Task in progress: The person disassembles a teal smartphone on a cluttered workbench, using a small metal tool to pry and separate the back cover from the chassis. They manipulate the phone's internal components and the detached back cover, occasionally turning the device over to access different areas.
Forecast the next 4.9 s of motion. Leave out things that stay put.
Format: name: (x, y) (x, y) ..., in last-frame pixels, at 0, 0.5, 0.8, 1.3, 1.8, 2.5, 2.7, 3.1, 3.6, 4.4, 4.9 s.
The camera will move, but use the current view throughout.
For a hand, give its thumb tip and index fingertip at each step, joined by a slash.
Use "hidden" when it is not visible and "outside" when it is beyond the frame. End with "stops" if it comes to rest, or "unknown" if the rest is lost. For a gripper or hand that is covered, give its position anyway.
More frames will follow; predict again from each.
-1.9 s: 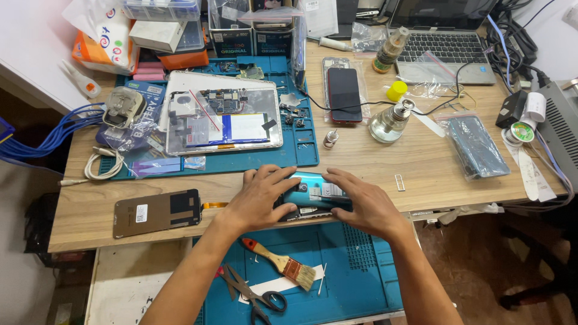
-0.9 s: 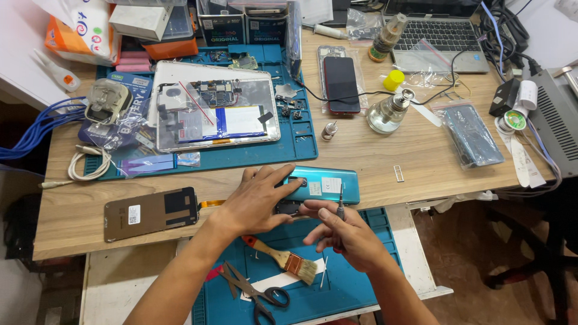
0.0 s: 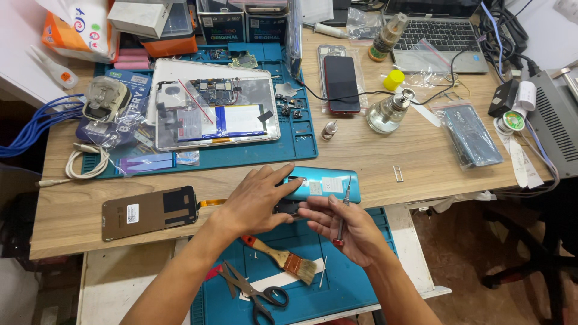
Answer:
small metal screwdriver: (344, 211) (344, 210) (350, 202) hidden hidden hidden hidden (297, 209) (294, 213) hidden hidden
black phone chassis: (296, 207) (297, 207) (309, 207) (306, 206) (306, 207) (306, 203) (305, 204) (296, 202) (290, 202) (284, 201) (281, 201)
left hand: (291, 220)/(304, 181) (292, 215)/(304, 182) (291, 215)/(304, 182) (288, 214)/(304, 162) (286, 213)/(298, 165) (287, 213)/(287, 159) (289, 214)/(283, 160) (286, 213)/(278, 162) (284, 214)/(272, 162) stops
right hand: (332, 197)/(309, 200) (333, 198)/(309, 199) (329, 198)/(325, 188) (321, 211)/(324, 162) (321, 210)/(326, 158) (322, 211)/(326, 157) (324, 214)/(324, 160) (315, 213)/(301, 208) (300, 213)/(296, 213) (295, 209)/(294, 214) (288, 200)/(291, 207)

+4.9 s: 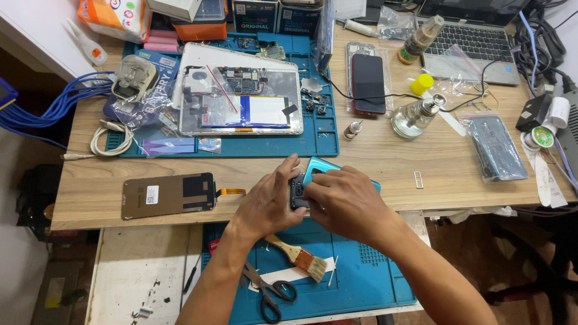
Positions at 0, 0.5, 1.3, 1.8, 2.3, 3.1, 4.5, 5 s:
teal phone back cover: (340, 178) (340, 178) (340, 178) (329, 180) (338, 185) (342, 183) stops
small metal screwdriver: hidden hidden hidden (322, 185) (363, 170) (360, 194) stops
black phone chassis: (302, 196) (297, 200) (299, 198) (318, 201) (323, 203) (332, 201) (335, 201) (341, 205)
left hand: (301, 209)/(296, 155) (297, 211)/(298, 156) (298, 213)/(297, 156) (300, 212)/(299, 157) (302, 212)/(301, 157) (305, 214)/(305, 163) (302, 202)/(303, 202) (310, 206)/(302, 199)
right hand: (310, 196)/(313, 203) (311, 192)/(304, 193) (306, 192)/(296, 181) (321, 182)/(320, 182) (365, 178)/(364, 169) (347, 205)/(353, 176) stops

